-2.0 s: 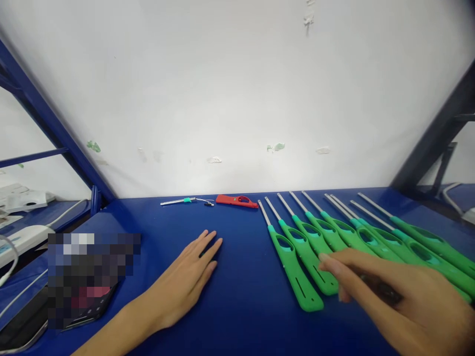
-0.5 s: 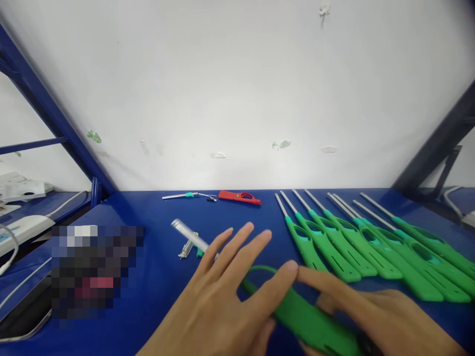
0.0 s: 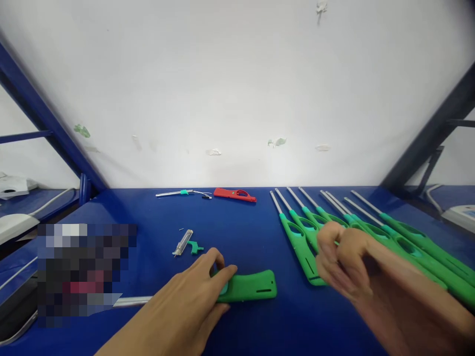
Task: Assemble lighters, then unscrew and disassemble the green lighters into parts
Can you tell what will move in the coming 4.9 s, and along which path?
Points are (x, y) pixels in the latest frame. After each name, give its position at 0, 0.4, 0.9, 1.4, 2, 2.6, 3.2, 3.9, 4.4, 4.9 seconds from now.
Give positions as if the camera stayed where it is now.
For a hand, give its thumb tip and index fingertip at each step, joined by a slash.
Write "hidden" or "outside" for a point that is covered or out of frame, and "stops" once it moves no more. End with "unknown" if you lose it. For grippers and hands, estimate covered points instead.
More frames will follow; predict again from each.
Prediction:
green lighter body shell: (241, 288) (249, 295) (249, 295) (250, 296) stops
small dark-handled screwdriver: (320, 300) (296, 277) (295, 263) (290, 256) (293, 256) (292, 255) (292, 259) (293, 256) (293, 254) (297, 254)
metal lighter nozzle with teal collar and wires: (141, 301) (147, 302) (144, 304) (145, 301) (149, 298) (151, 296) stops
left hand: (213, 299)/(237, 278) (222, 301)/(241, 288) (223, 298)/(242, 291) (223, 298)/(241, 291) (226, 298)/(244, 290) stops
right hand: (382, 239)/(364, 292) (330, 250)/(333, 298) (296, 245)/(284, 258) (294, 248)/(280, 241) (296, 242)/(287, 239) (294, 249)/(289, 246) (290, 253)/(288, 251) (295, 248)/(286, 240) (287, 252)/(287, 248) (287, 253)/(291, 248)

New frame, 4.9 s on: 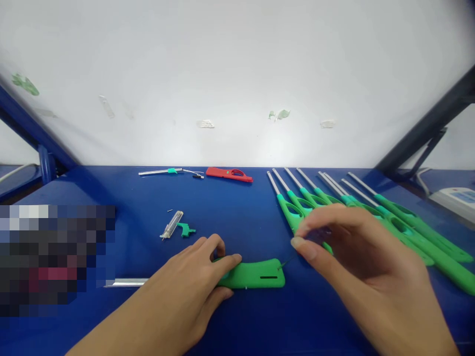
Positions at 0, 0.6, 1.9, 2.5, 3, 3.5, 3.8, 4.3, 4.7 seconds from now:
small dark-handled screwdriver: (309, 238) (300, 239) (301, 244) (301, 236) (339, 240) (309, 264) (306, 263) (319, 268) (337, 275)
metal lighter nozzle with teal collar and wires: (135, 283) (136, 282) (137, 282) (137, 282) (137, 285) (138, 282) (138, 283) (144, 282) (180, 284)
tiny metal screw: hidden hidden hidden hidden hidden (280, 265) (279, 266) (270, 268) (205, 241)
left hand: (221, 281)/(241, 271) (221, 279)/(241, 268) (221, 281)/(241, 270) (223, 280)/(243, 268) (223, 280)/(242, 267) (221, 281)/(239, 271) (221, 282)/(241, 269) (252, 287)/(265, 264) (197, 242)/(203, 251)
right hand: (295, 237)/(302, 232) (292, 237)/(298, 231) (288, 248)/(300, 245) (299, 238)/(293, 219) (301, 240)/(292, 214) (285, 260)/(278, 269) (286, 258)/(280, 272) (275, 257)/(269, 269) (274, 256)/(271, 254)

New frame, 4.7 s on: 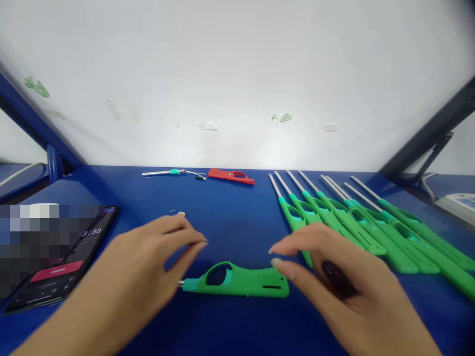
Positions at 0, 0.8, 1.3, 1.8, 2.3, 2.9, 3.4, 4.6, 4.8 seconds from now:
green lighter body shell: (245, 282) (243, 288) (286, 269) (280, 286) (264, 305) (252, 302) (253, 300) (258, 297) (258, 297)
green lighter cover half: hidden hidden hidden hidden (267, 305) (254, 300) (255, 297) (289, 233) (272, 237)
small dark-handled screwdriver: (338, 280) (284, 281) (356, 279) (350, 301) (287, 314) (267, 315) (267, 310) (345, 265) (322, 254)
metal lighter nozzle with teal collar and wires: (181, 285) (177, 290) (124, 277) (190, 281) (197, 291) hidden hidden (126, 294) (131, 294)
teal plastic trigger: (228, 278) (227, 283) (265, 269) (256, 283) (253, 304) (242, 300) (243, 297) (238, 295) (238, 296)
tiny metal screw: (206, 242) (185, 243) (173, 244) stops
left hand: (198, 244)/(203, 252) (182, 293)/(195, 288) (225, 287)/(223, 293) (209, 290)/(207, 290) (211, 298)/(212, 297) (191, 298)/(206, 291) (168, 321)/(207, 297) (208, 287)/(220, 292) (212, 283)/(224, 292)
right hand: (275, 259)/(271, 257) (262, 302)/(254, 274) (296, 278)/(294, 252) (296, 295)/(279, 270) (257, 335)/(247, 290) (250, 319)/(234, 300) (253, 314)/(234, 293) (286, 244)/(286, 223) (276, 244)/(279, 232)

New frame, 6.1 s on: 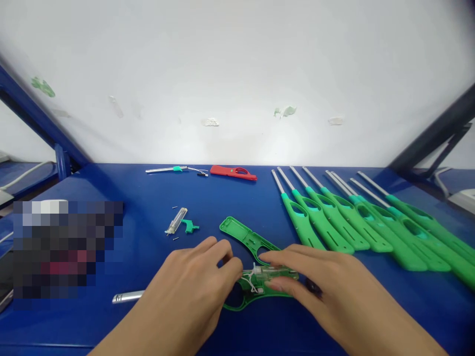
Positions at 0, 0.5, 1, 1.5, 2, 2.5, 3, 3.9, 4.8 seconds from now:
green lighter body shell: (257, 286) (259, 283) (264, 277) (257, 278) (249, 280) (248, 280) (248, 280) (253, 287) (255, 288)
small dark-handled screwdriver: (312, 287) (326, 308) (360, 306) (332, 311) (314, 305) (301, 292) (325, 283) (301, 289) (304, 291)
metal lighter nozzle with teal collar and wires: (132, 297) (132, 297) (134, 282) (135, 282) (156, 280) (173, 278) (173, 278) hidden (190, 283)
clear plastic fuel tank: (276, 272) (281, 289) (304, 282) (275, 283) (263, 278) (254, 274) (205, 238) stops
left hand: (221, 270)/(231, 284) (215, 276)/(231, 289) (234, 279)/(243, 283) (239, 278)/(246, 289) (203, 261)/(223, 282) (196, 254)/(212, 246) (189, 242)/(196, 246) unknown
right hand: (273, 276)/(258, 264) (282, 289)/(271, 289) (302, 281)/(288, 275) (277, 288)/(263, 292) (268, 280)/(246, 271) (254, 281)/(264, 285) (267, 265)/(293, 276) (275, 289)/(263, 277) (277, 289)/(263, 278)

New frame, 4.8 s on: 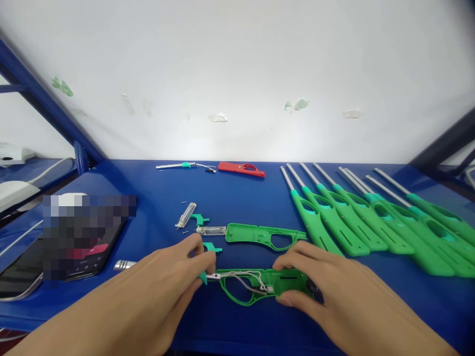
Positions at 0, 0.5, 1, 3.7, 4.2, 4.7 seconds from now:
green lighter body shell: (263, 284) (262, 284) (264, 283) hidden hidden (276, 270)
metal lighter nozzle with teal collar and wires: (199, 275) (139, 258) (137, 242) (191, 165) (191, 165) (178, 163)
left hand: (193, 278)/(212, 267) (215, 273)/(225, 262) (219, 257)/(218, 275) (192, 177)/(192, 169) (194, 173)/(194, 164) (219, 194)/(229, 194)

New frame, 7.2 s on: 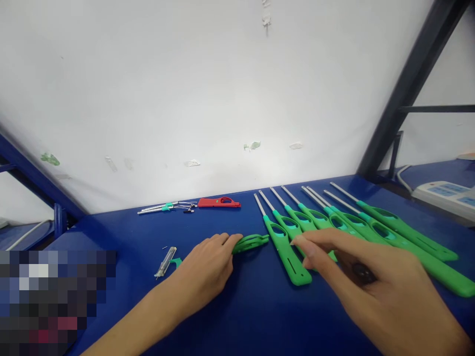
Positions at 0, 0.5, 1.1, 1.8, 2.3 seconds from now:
green lighter body shell: (236, 244) (225, 226) (223, 223) (224, 221) (222, 216)
green lighter cover half: (236, 248) (226, 229) (224, 226) (225, 224) (223, 219)
small dark-handled screwdriver: (360, 271) (350, 273) (342, 275) (338, 275) (334, 274)
left hand: (229, 254)/(243, 240) (226, 229)/(228, 221) (223, 233)/(225, 219) (225, 230)/(227, 217) (224, 226)/(226, 214)
right hand: (300, 243)/(295, 249) (296, 248)/(291, 257) (289, 249)/(285, 259) (285, 251)/(281, 260) (285, 252)/(281, 262)

